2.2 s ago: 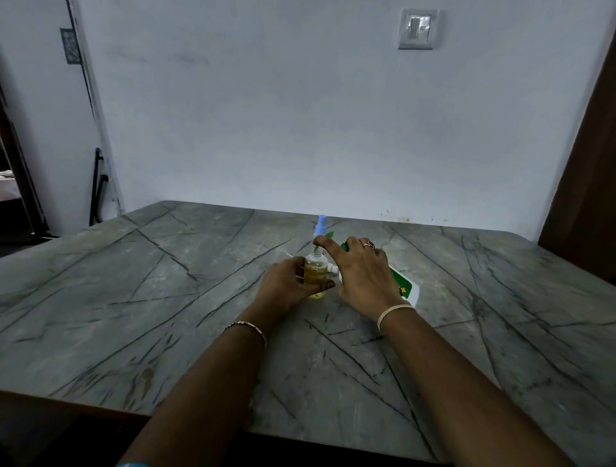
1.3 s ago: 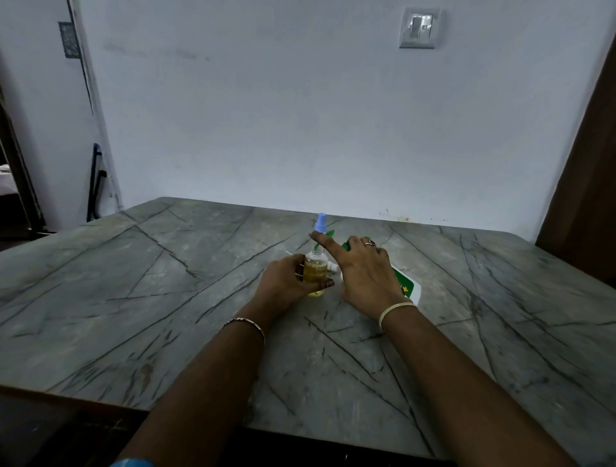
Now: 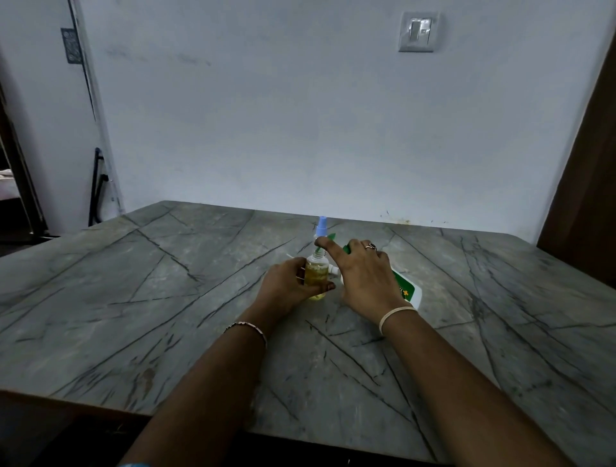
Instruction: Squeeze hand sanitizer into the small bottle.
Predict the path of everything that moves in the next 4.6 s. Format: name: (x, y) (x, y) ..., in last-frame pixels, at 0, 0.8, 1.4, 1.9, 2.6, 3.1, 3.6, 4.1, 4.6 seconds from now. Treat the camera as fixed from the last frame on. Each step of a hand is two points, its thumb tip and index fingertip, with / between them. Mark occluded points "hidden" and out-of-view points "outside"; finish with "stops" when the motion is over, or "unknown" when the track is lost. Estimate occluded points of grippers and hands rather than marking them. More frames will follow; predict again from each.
right hand: (341, 277)/(321, 229) (337, 275)/(321, 231) (336, 272)/(320, 230) (342, 275)/(322, 230) (338, 292)/(318, 224) (347, 279)/(322, 229) (346, 277)/(320, 227) (345, 278)/(321, 227) (341, 277)/(321, 232)

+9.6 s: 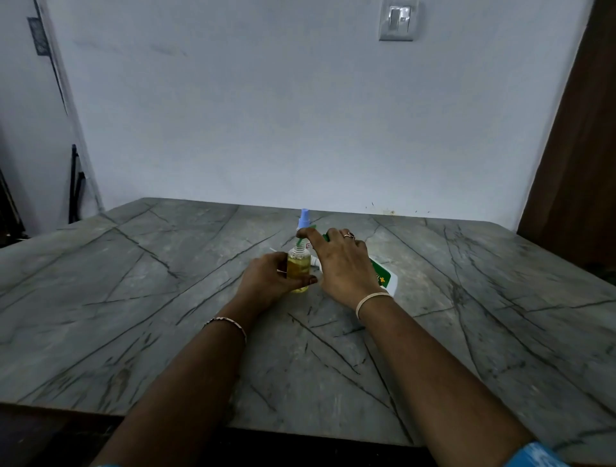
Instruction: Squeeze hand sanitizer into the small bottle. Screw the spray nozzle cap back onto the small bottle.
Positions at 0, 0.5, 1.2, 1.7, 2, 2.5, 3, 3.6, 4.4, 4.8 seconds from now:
white and green sanitizer pump bottle: (379, 274) (380, 275) (384, 274) (382, 275) (381, 275) (381, 274) (380, 273) (379, 272) (385, 251) (392, 250)
right hand: (321, 269)/(302, 225) (321, 269)/(303, 224) (328, 266)/(306, 218) (326, 266)/(306, 224) (324, 267)/(304, 223) (324, 268)/(303, 223) (322, 266)/(302, 222) (323, 265)/(302, 222) (370, 235)/(386, 208) (375, 238)/(400, 205)

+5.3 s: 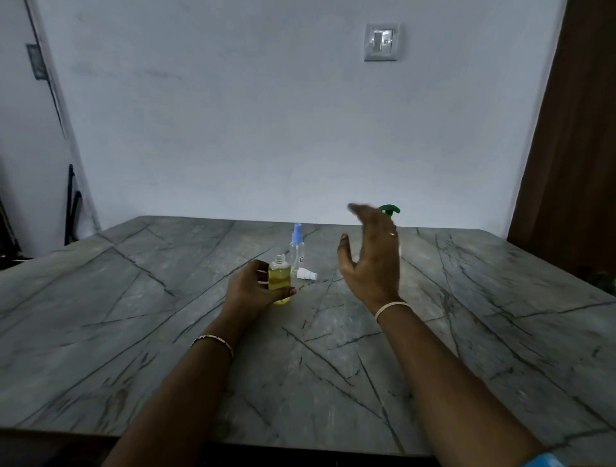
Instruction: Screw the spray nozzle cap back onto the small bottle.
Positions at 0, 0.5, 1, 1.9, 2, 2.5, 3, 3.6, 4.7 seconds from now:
small bottle of yellow liquid: (279, 280) (276, 278) (275, 278) (290, 286) stops
white spray nozzle cap: (306, 274) (304, 272) (304, 262) (331, 219) (328, 218) (293, 241) (290, 251) stops
left hand: (295, 290)/(274, 269) (292, 289)/(271, 267) (294, 285)/(269, 265) (299, 293)/(283, 272) (298, 293)/(283, 272) (301, 294)/(284, 271) (303, 291)/(293, 272) stops
right hand: (344, 236)/(353, 203) (303, 275)/(306, 259) (296, 263)/(301, 255) (318, 208)/(327, 225) (314, 210)/(324, 224) (281, 242)/(291, 251) (286, 252)/(282, 242) (300, 228)/(290, 240) (282, 258)/(283, 247)

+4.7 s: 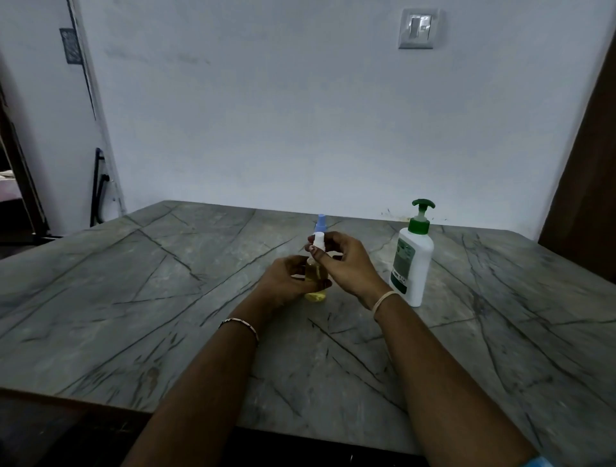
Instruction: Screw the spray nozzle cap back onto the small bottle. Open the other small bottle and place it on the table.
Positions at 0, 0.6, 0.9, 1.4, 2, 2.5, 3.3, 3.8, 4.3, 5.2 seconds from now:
small bottle of yellow liquid: (316, 278) (316, 279) (316, 277) (316, 277) (315, 277) (313, 278) (285, 260) (282, 257) stops
white spray nozzle cap: (319, 243) (318, 244) (318, 244) (319, 244) (318, 244) (317, 243) (285, 233) stops
small empty clear bottle: (318, 244) (318, 244) (318, 244) (318, 244) (318, 244) (318, 244) (318, 244) (318, 244) (318, 244) (329, 253)
blue spray nozzle cap: (321, 223) (321, 223) (321, 223) (321, 223) (321, 223) (321, 223) (321, 223) (321, 223) (321, 223) (333, 228)
left hand: (330, 282)/(318, 261) (329, 282)/(319, 261) (331, 283)/(320, 266) (331, 283)/(321, 264) (329, 285)/(319, 267) (326, 283)/(313, 262) (302, 265)/(275, 247) (300, 262)/(259, 227) (300, 260)/(255, 226) (296, 259)/(270, 226)
right hand: (311, 248)/(311, 237) (303, 250)/(306, 239) (313, 250)/(317, 241) (317, 248)/(315, 237) (313, 250)/(316, 238) (310, 250)/(316, 241) (315, 260)/(319, 248) (317, 261)/(321, 250) (312, 259)/(340, 239) (317, 256)/(332, 239)

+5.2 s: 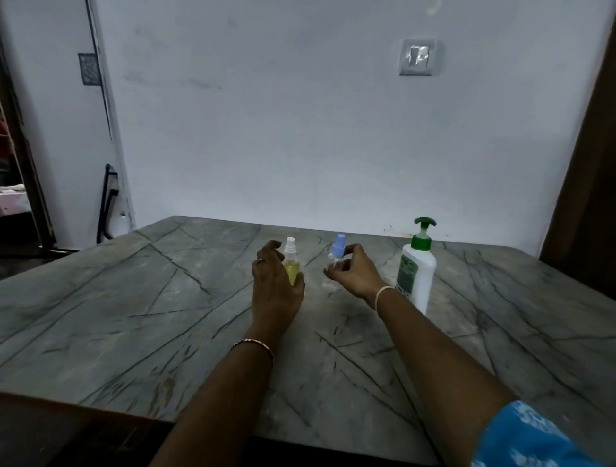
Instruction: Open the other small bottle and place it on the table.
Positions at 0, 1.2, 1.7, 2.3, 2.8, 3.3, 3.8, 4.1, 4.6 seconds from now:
small empty clear bottle: (335, 269) (327, 290) (326, 291) (327, 292) (328, 290) (329, 291) (321, 293) (280, 294) (244, 291)
blue spray nozzle cap: (339, 246) (331, 265) (331, 266) (331, 265) (332, 263) (332, 261) (365, 242) (357, 257) (302, 292)
left hand: (303, 275)/(279, 243) (339, 298)/(327, 278) (337, 296)/(330, 280) (339, 297)/(331, 282) (342, 300)/(332, 285) (342, 302)/(332, 290) (327, 314)/(321, 290) (290, 314)/(283, 290) (256, 308)/(242, 288)
right hand: (323, 271)/(338, 255) (319, 271)/(334, 266) (320, 271)/(332, 267) (316, 270)/(329, 255) (320, 271)/(328, 258) (322, 267)/(326, 253) (353, 243)/(355, 236) (345, 258)/(349, 254) (297, 298)/(307, 287)

